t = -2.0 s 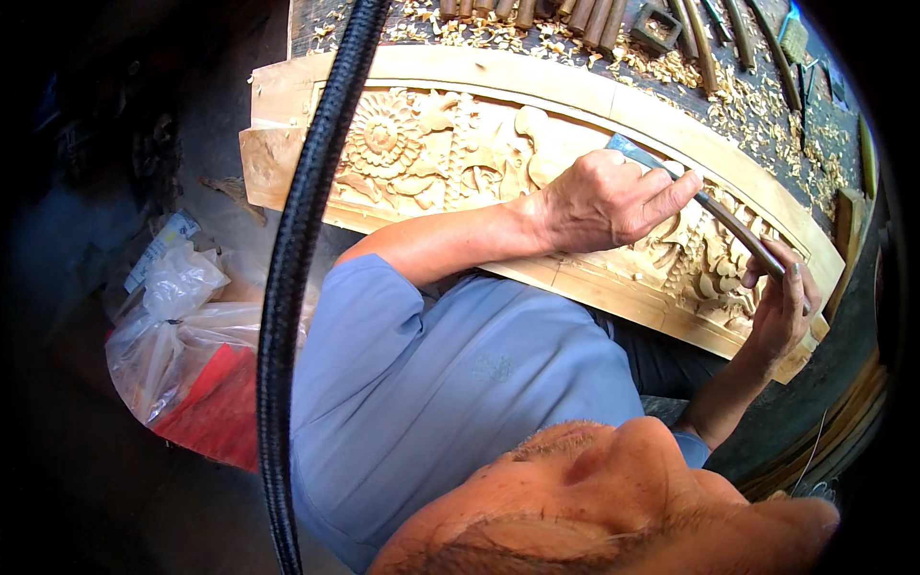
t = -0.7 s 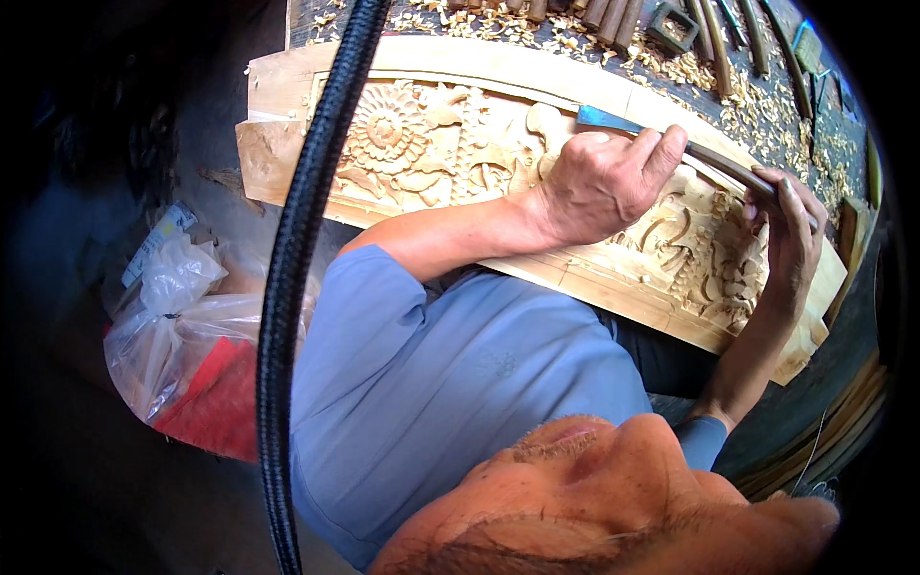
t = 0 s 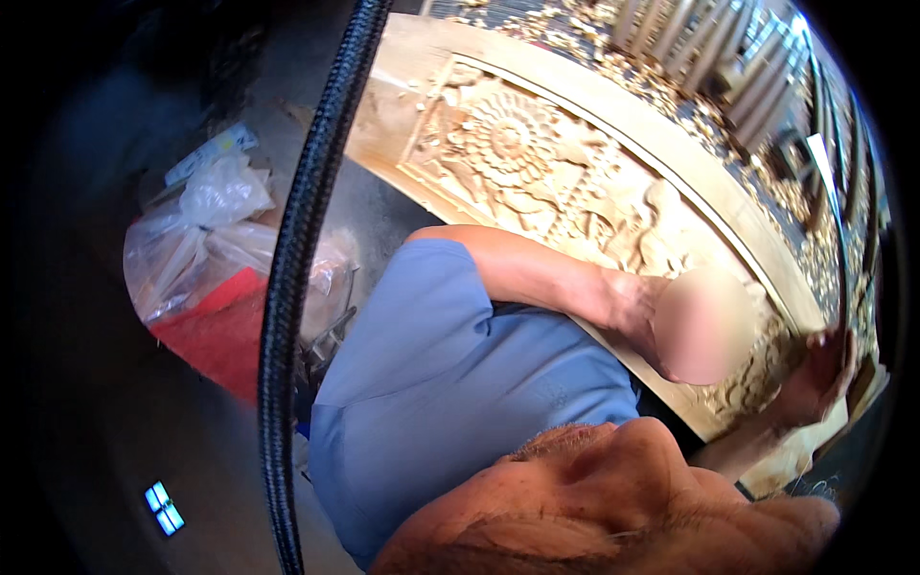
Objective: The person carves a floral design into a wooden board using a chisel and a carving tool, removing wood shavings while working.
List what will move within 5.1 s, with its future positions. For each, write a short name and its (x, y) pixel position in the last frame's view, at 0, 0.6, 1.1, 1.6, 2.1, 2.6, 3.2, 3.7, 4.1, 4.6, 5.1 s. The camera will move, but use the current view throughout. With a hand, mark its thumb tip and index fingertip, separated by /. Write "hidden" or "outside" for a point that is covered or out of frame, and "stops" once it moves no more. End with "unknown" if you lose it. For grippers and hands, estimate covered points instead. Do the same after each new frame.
flat chisel with wooden handle: (841, 244) (818, 228) (821, 232) (830, 254) (833, 378) (793, 449) (771, 440) (762, 465) (688, 393) (689, 415) (694, 435)
left hand: (704, 351)/(719, 351) (706, 323)/(719, 326) (698, 316)/(702, 316) (691, 318)/(701, 324) (691, 315)/(704, 321) (705, 297)/(720, 307) (654, 391)/(665, 401) (645, 419)/(658, 427) (673, 438)/(692, 456) (684, 428)/(699, 434) (692, 444)/(707, 455)
right hand: (846, 379)/(848, 328) (842, 331)/(835, 287) (851, 331)/(844, 290) (860, 311)/(845, 272) (810, 487)/(825, 431) (744, 525)/(765, 488) (727, 505)/(745, 472) (702, 514)/(728, 491) (689, 469)/(696, 433) (678, 468)/(701, 451) (686, 483)/(699, 469)

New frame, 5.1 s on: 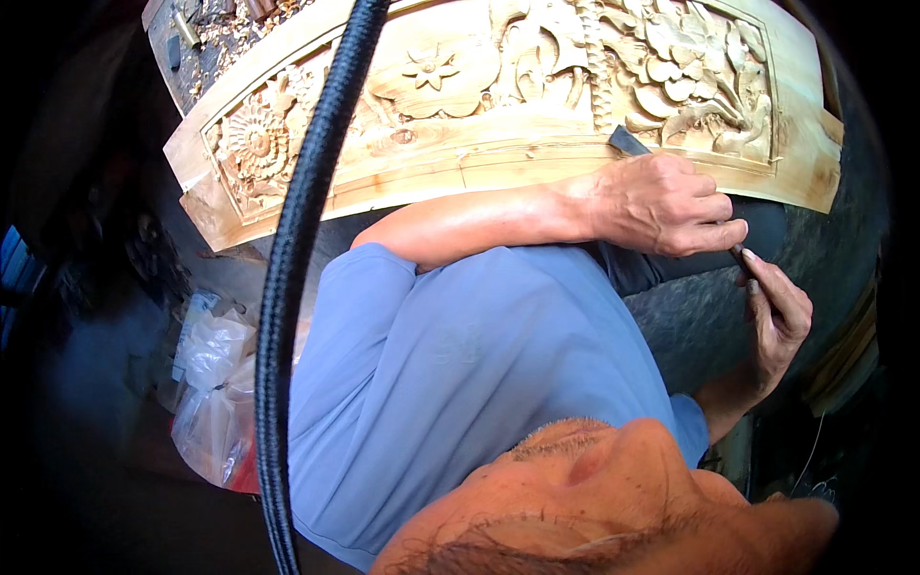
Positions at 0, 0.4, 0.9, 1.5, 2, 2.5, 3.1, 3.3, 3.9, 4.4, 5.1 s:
flat chisel with wooden handle: (704, 218) (706, 219) (708, 213) (709, 201) (707, 188) (724, 195) (691, 178) (693, 178) (713, 221) (699, 227) (696, 224)
left hand: (708, 230)/(736, 225) (707, 231)/(740, 229) (708, 221)/(741, 220) (712, 216)/(722, 203) (704, 196)/(720, 186) (692, 215)/(728, 199) (663, 232)/(699, 195) (669, 216)/(700, 178) (712, 239)/(737, 224) (704, 265)/(730, 236) (708, 272)/(715, 243)
right hand: (750, 280)/(747, 251) (754, 277)/(751, 253) (755, 266)/(754, 245) (755, 245)/(754, 224) (754, 225)/(751, 204) (768, 237)/(763, 214) (736, 214)/(731, 192) (734, 211)/(729, 189) (747, 275)/(750, 251) (736, 288)/(738, 264) (733, 277)/(736, 257)

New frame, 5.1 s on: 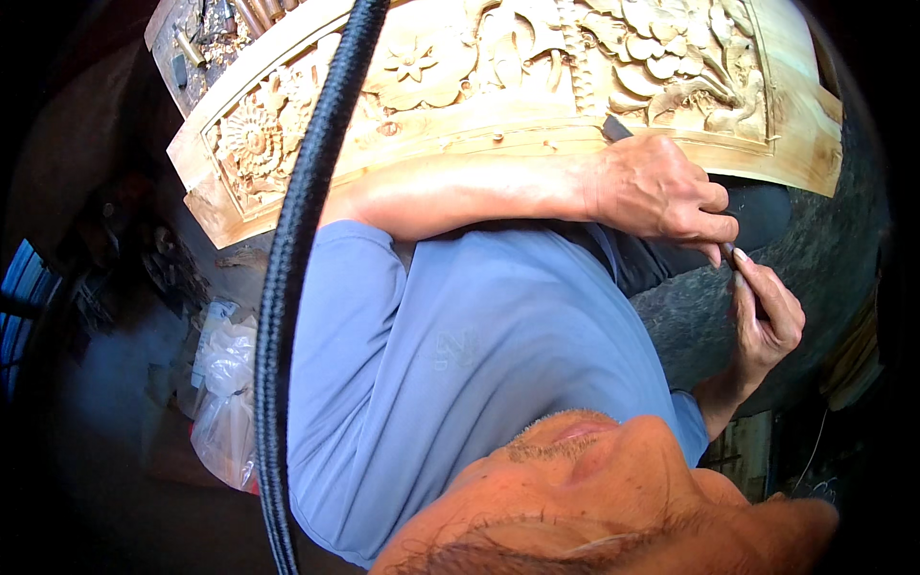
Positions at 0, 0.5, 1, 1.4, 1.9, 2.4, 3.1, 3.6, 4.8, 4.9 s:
flat chisel with wooden handle: (697, 213) (697, 199) (706, 180) (712, 160) (698, 159) (690, 237) (691, 228) (693, 211) (777, 291) (760, 254)
left hand: (710, 263)/(717, 232) (720, 248)/(702, 209) (732, 221)/(716, 189) (739, 195)/(718, 166) (722, 185)/(712, 165) (698, 271)/(713, 247) (701, 272)/(703, 236) (711, 250)/(700, 215) (625, 268)/(624, 214) (624, 289)/(639, 245)
right hand: (739, 270)/(741, 248) (741, 249)/(741, 229) (759, 221)/(755, 199) (768, 193)/(760, 172) (753, 195)/(746, 169) (721, 305)/(726, 277) (723, 287)/(729, 266) (730, 259)/(735, 240) (821, 432)/(792, 378) (810, 419)/(775, 343)

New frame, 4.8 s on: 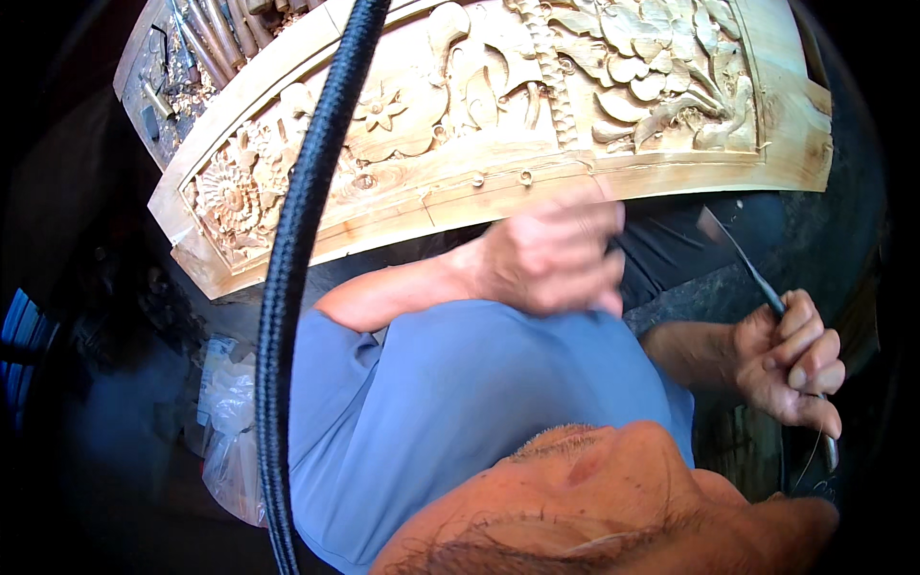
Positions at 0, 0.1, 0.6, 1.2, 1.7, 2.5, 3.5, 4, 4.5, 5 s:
flat chisel with wooden handle: (776, 305) (758, 277) (697, 209) (693, 203) (668, 201) (659, 261) (720, 309) (715, 248) (684, 227) (692, 250)
left hand: (619, 300)/(615, 245) (619, 320)/(632, 275) (646, 243)/(662, 178) (645, 236)/(659, 175) (644, 232)/(643, 169) (629, 240)/(614, 174) (604, 270)/(635, 263) (672, 298)/(704, 304) (695, 258)/(722, 246) (694, 288)/(708, 259)
right hand: (824, 440)/(794, 393) (810, 440)/(775, 367) (813, 414)/(749, 297) (826, 393)/(751, 284) (817, 387)/(721, 285) (599, 330)/(629, 288) (745, 478)/(744, 324) (796, 339)/(734, 244) (772, 298)/(739, 251) (723, 309)/(728, 279)

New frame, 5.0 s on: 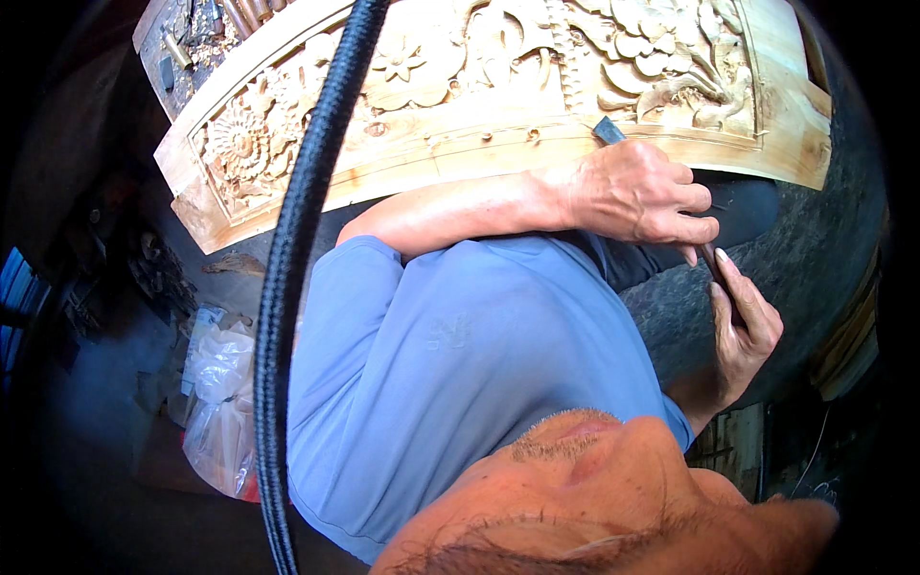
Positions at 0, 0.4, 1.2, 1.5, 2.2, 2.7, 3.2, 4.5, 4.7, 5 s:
flat chisel with wooden handle: (687, 218) (686, 222) (685, 201) (684, 197) (684, 230) (682, 223) (681, 207) (723, 193) (724, 186) (721, 183)
left hand: (689, 254)/(703, 226) (685, 269)/(701, 233) (699, 248)/(677, 210) (699, 237)/(682, 204) (683, 274)/(694, 236) (680, 272)/(680, 228) (692, 252)/(674, 208) (733, 219)/(743, 191) (738, 214)/(734, 189) (737, 214)/(734, 188)
right hand: (715, 279)/(722, 248) (716, 285)/(723, 253) (716, 255)/(722, 229) (718, 246)/(723, 221) (706, 290)/(716, 264) (702, 278)/(713, 255) (705, 250)/(714, 231) (765, 230)/(762, 200) (767, 222)/(764, 193) (782, 245)/(780, 189)

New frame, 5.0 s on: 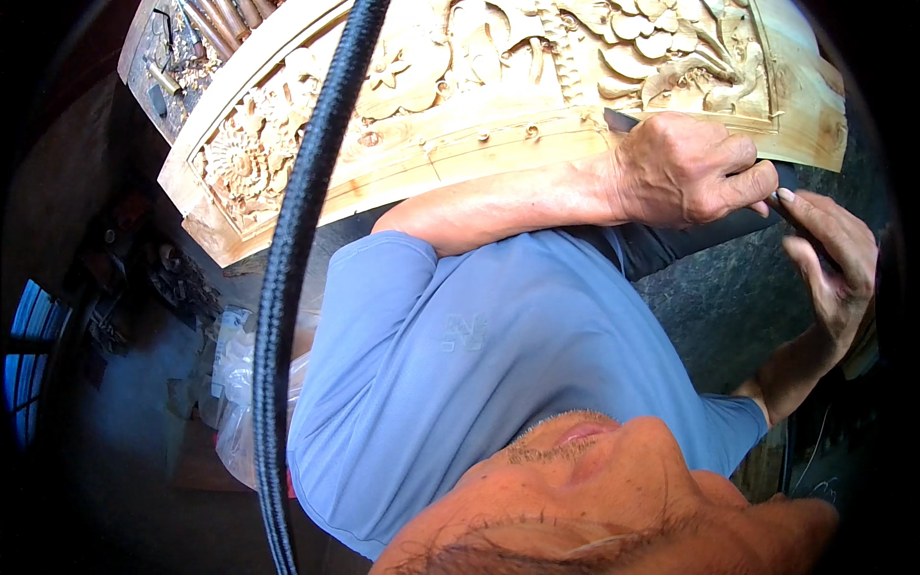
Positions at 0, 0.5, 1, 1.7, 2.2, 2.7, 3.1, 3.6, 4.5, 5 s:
flat chisel with wooden handle: (740, 178) (749, 195) (724, 259) (747, 196) (750, 187) (748, 184) (743, 187) (750, 196) (727, 256) (734, 203)
left hand: (757, 213)/(754, 185) (759, 215)/(749, 186) (738, 264)/(752, 245) (753, 217)/(766, 191) (758, 208)/(775, 181) (763, 217)/(769, 182) (763, 222)/(756, 190) (762, 225)/(756, 194) (730, 293)/(735, 255) (747, 239)/(752, 211)

